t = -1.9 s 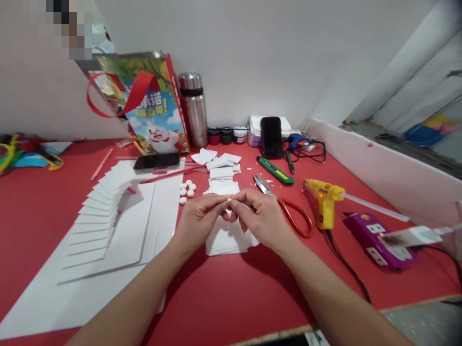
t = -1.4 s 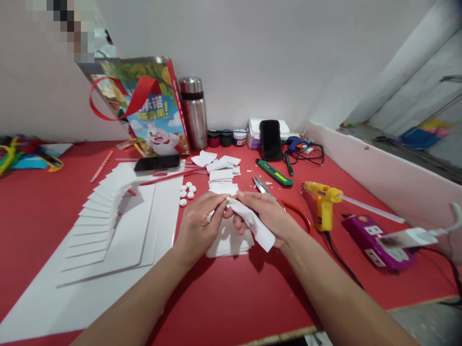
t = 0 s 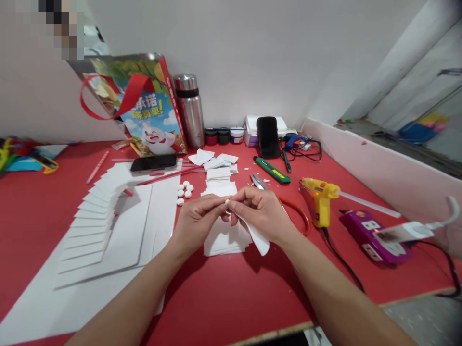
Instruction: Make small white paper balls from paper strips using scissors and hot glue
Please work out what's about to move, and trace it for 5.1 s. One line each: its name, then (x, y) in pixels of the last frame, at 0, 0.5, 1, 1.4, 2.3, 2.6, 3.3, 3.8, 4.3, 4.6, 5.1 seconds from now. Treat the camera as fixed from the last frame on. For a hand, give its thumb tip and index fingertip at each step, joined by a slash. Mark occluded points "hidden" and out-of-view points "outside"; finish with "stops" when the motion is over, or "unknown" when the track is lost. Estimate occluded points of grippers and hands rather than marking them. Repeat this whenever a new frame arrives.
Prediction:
white paper strip, partly rolled: (240, 214) (227, 199) (228, 200) (232, 201) (238, 210) (226, 198) (230, 197) (225, 200) (224, 195) (227, 198) (235, 205)
left hand: (229, 206)/(237, 205) (224, 201)/(229, 199) (221, 205)/(231, 191) (225, 206)/(233, 197) (222, 200)/(230, 201) (223, 202)/(232, 202) (224, 206)/(234, 190) (225, 203)/(235, 199) (223, 200)/(230, 197) (223, 203)/(232, 193) (222, 201)/(228, 196)
right hand: (226, 202)/(231, 210) (224, 199)/(230, 205) (226, 201)/(230, 209) (231, 203)/(233, 209) (238, 182)/(228, 197) (224, 196)/(226, 198) (230, 198)/(232, 206) (228, 203)/(228, 208) (226, 201)/(228, 209) (229, 202)/(229, 210) (231, 193)/(228, 192)

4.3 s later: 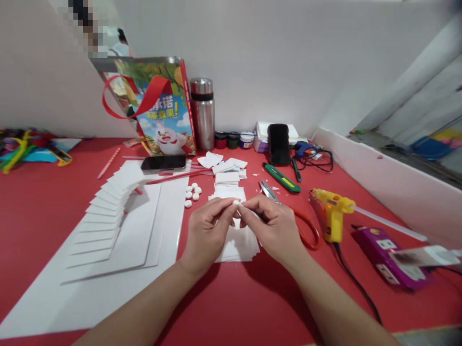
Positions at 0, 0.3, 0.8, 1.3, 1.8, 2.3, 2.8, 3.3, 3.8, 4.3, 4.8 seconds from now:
white paper strip, partly rolled: (237, 203) (239, 206) (247, 214) (239, 205) (240, 211) (249, 217) (235, 204) (238, 203) (238, 212) (239, 210) (245, 213)
right hand: (239, 209)/(240, 217) (242, 210)/(241, 219) (245, 202)/(240, 200) (240, 208)/(240, 216) (242, 213)/(244, 222) (246, 197)/(236, 214) (238, 206)/(237, 220) (240, 210)/(239, 219) (243, 214)/(240, 224) (242, 214)/(244, 228) (246, 200)/(232, 207)

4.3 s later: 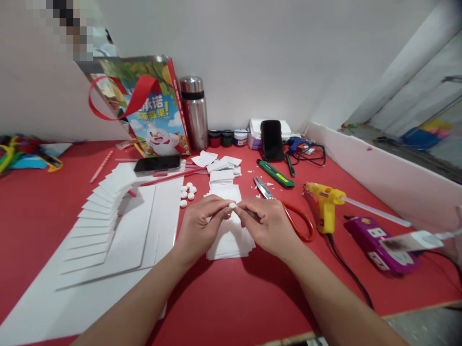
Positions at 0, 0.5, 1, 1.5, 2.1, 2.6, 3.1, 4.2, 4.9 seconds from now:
white paper strip, partly rolled: (232, 206) (239, 208) (231, 196) (232, 205) (234, 202) (233, 199) (233, 202) (228, 198) (233, 204)
left hand: (232, 208)/(242, 205) (227, 203)/(232, 200) (230, 203)/(233, 197) (230, 208)/(236, 205) (229, 202)/(233, 204) (226, 208)/(235, 193) (231, 206)/(240, 199) (228, 203)/(234, 197) (231, 207)/(239, 202)
right hand: (235, 209)/(238, 222) (239, 195)/(226, 203) (234, 202)/(233, 214) (235, 207)/(232, 214) (234, 202)/(236, 212) (234, 203)/(232, 208) (236, 199)/(235, 210) (233, 201)/(235, 216) (238, 207)/(238, 220)

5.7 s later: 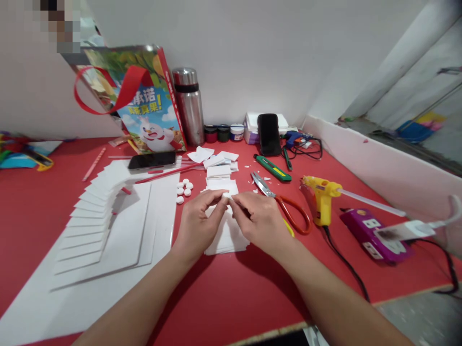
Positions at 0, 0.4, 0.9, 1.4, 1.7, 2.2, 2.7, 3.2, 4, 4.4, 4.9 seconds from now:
white paper strip, partly rolled: (227, 196) (227, 203) (225, 198) (230, 199) (230, 208) (227, 205) (226, 204) (226, 206) (228, 203) stops
left hand: (228, 199)/(231, 194) (228, 206)/(229, 204) (226, 200)/(232, 198) (226, 205)/(234, 195) (230, 211)/(238, 204) (228, 206)/(235, 206) (227, 206)/(232, 204) (228, 209)/(232, 209) (224, 206)/(234, 198) stops
right hand: (233, 203)/(230, 211) (234, 208)/(231, 215) (234, 205)/(232, 215) (238, 206)/(235, 214) (238, 209)/(237, 220) (234, 212)/(233, 213) (232, 207)/(230, 211) (233, 208)/(229, 212) (230, 198)/(237, 199) (231, 202)/(228, 201) (231, 203)/(229, 204)

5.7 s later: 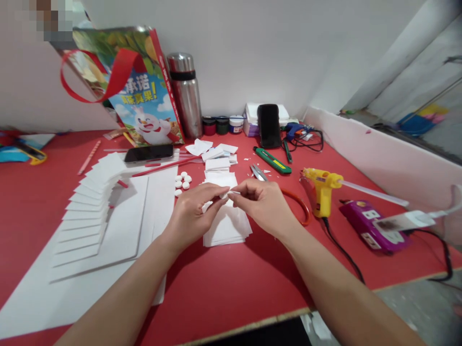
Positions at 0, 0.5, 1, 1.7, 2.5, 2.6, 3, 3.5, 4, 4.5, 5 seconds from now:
right hand: (230, 195)/(230, 199) (229, 195)/(230, 196) (229, 195)/(229, 203) (232, 202)/(220, 196) (231, 199)/(226, 201) (232, 200)/(225, 203) (233, 203)/(225, 206) (229, 201)/(222, 208) (227, 195)/(222, 197) stops

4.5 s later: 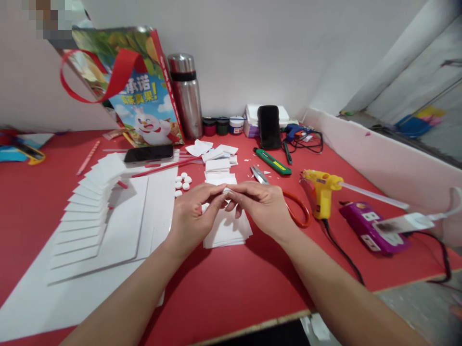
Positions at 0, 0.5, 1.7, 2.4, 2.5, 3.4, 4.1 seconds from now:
left hand: (226, 197)/(232, 190) (229, 200)/(234, 192) (228, 196)/(228, 190) (233, 199)/(234, 195) (235, 201)/(234, 198) (227, 198)/(226, 195) (227, 194)/(228, 192)
right hand: (227, 193)/(221, 192) (225, 192)/(223, 195) (228, 199)/(225, 199) (232, 194)/(234, 199) (236, 191)/(237, 197) (271, 208)/(273, 214) unknown

